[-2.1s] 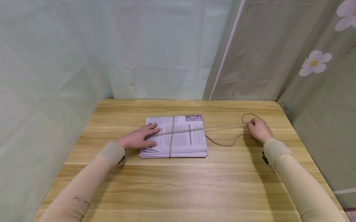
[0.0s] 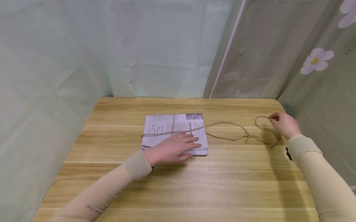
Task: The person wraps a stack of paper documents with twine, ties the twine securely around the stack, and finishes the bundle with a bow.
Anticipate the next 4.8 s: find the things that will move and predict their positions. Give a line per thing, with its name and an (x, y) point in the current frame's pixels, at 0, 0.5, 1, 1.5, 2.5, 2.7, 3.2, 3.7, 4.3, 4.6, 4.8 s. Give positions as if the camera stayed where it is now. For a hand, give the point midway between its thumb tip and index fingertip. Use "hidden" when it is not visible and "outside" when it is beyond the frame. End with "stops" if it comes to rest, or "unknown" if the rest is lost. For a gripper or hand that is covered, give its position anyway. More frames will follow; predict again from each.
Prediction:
brown twine: (201, 128) (200, 128) (201, 127) (200, 126) (202, 126) (203, 126) (202, 126) (202, 126) (202, 125) (206, 133) hidden
left hand: (190, 151) (200, 163) (202, 166) unknown
right hand: (265, 119) (259, 125) (243, 131) (244, 119) (267, 122) (272, 112) (266, 105) (257, 124) (265, 140) (289, 119) unknown

